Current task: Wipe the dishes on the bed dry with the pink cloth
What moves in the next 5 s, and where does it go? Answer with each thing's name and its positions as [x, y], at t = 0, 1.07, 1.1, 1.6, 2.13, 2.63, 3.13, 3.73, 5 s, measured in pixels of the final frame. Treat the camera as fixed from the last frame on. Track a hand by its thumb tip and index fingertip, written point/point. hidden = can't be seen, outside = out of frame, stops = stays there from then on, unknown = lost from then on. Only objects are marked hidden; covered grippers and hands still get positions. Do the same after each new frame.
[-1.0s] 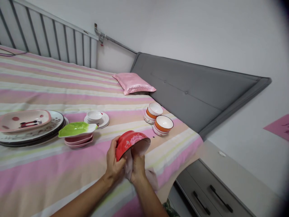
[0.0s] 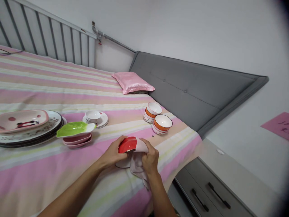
red floral bowl: [129, 148] [130, 142] [130, 142] [133, 141] [131, 145] [135, 142] [137, 140] [127, 154] [119, 127]
pink cloth: [138, 160] [128, 162] [128, 162] [130, 163] [137, 162] [137, 161] [134, 164] [138, 160] [136, 161]
left hand: [127, 154]/[133, 142] [122, 146]/[123, 136] [122, 146]/[123, 136] [128, 145]/[124, 134] [132, 151]/[133, 140] [129, 149]/[132, 139] [133, 146]/[131, 133] [124, 159]/[129, 147] [117, 139]/[118, 133]
right hand: [145, 152]/[140, 139] [129, 149]/[130, 145] [129, 149]/[130, 145] [134, 147]/[134, 142] [146, 148]/[144, 138] [143, 143]/[141, 142] [138, 144]/[135, 144] [144, 150]/[141, 141] [142, 146]/[146, 140]

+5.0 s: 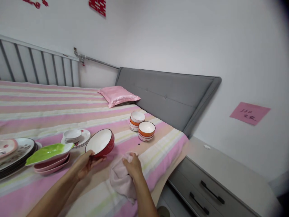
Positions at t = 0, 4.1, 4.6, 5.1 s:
red floral bowl: [100, 143] hidden hidden [140, 114]
pink cloth: [121, 176] hidden hidden [119, 170]

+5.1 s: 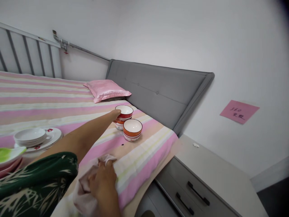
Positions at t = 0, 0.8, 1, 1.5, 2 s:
pink cloth: [88, 183] [87, 183] [88, 190] [93, 194] [95, 194]
left hand: [123, 112]/[121, 112] [109, 107]/[107, 119] [95, 124]/[92, 137] [7, 180]/[1, 183] outside
right hand: [91, 177]/[100, 164] [90, 178]/[99, 165] [90, 178]/[99, 166] [92, 183]/[100, 171] [94, 183]/[101, 173]

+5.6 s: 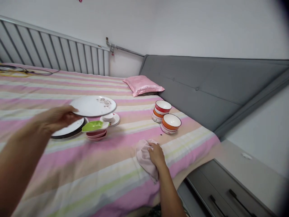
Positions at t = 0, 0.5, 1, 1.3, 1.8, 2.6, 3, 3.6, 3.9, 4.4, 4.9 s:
pink cloth: [145, 157] [162, 152] [142, 144] [129, 138] [142, 147] [152, 156] [144, 155] [144, 154] [144, 155] [144, 153] [146, 144]
white floral plate with dark rim: [93, 106] [136, 142] [133, 143] stops
left hand: [78, 112]/[83, 105] [129, 147]/[130, 142] [127, 140]/[131, 138] [123, 135]/[130, 134] [123, 135]/[132, 134] [124, 135]/[133, 135] [124, 136]/[133, 140] [125, 134]/[133, 134] [126, 134]/[132, 134] [134, 138]/[135, 139] [133, 140]/[134, 139]
right hand: [150, 149]/[149, 144] [178, 139]/[182, 136] unknown

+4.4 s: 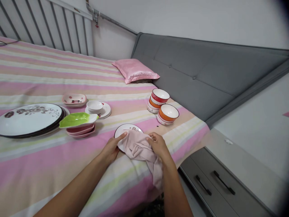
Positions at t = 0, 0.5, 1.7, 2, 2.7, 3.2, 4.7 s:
pink cloth: [140, 149] [143, 138] [149, 140] [146, 139] [148, 139] [153, 145] [151, 143]
white floral plate with dark rim: [129, 138] [129, 139] [131, 144] [133, 147] [133, 146] [128, 138] [125, 138]
left hand: [128, 134]/[130, 134] [127, 135]/[128, 134] [127, 135]/[130, 133] [131, 140]/[132, 139] [128, 134]/[131, 138] [116, 129]/[121, 131] [119, 131]/[121, 129]
right hand: [148, 137]/[147, 138] [142, 133]/[142, 126] [145, 131]/[145, 133] [142, 133]/[144, 131] [143, 131]/[146, 135] [144, 130]/[143, 136] [138, 135]/[137, 133]

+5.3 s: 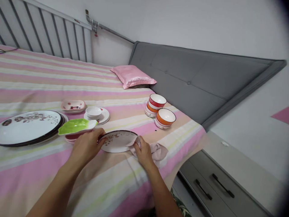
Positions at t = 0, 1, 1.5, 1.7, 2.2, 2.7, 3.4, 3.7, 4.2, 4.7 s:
pink cloth: [151, 150] [143, 142] [152, 148] [152, 147] [148, 136] [144, 140] [142, 145] [142, 145] [142, 144] [144, 146]
white floral plate with dark rim: [119, 141] [127, 143] [125, 141] [123, 141] [132, 143] [128, 144] [129, 144] [129, 145] [129, 144] [127, 143]
left hand: [105, 137]/[103, 139] [119, 138]/[119, 137] [112, 139]/[109, 140] [109, 140]/[103, 142] [120, 147]/[120, 147] [119, 138]/[120, 137] [118, 138]/[119, 137] [120, 140]/[122, 139] [120, 140]/[122, 139] [115, 139]/[113, 140]
right hand: [136, 143]/[135, 140] [143, 140]/[140, 136] [141, 142]/[139, 138] [137, 143]/[136, 140] [151, 140]/[148, 133] [145, 142]/[141, 138] [146, 139]/[143, 132] [144, 140]/[141, 136] [144, 139]/[141, 139] [143, 138]/[141, 140]

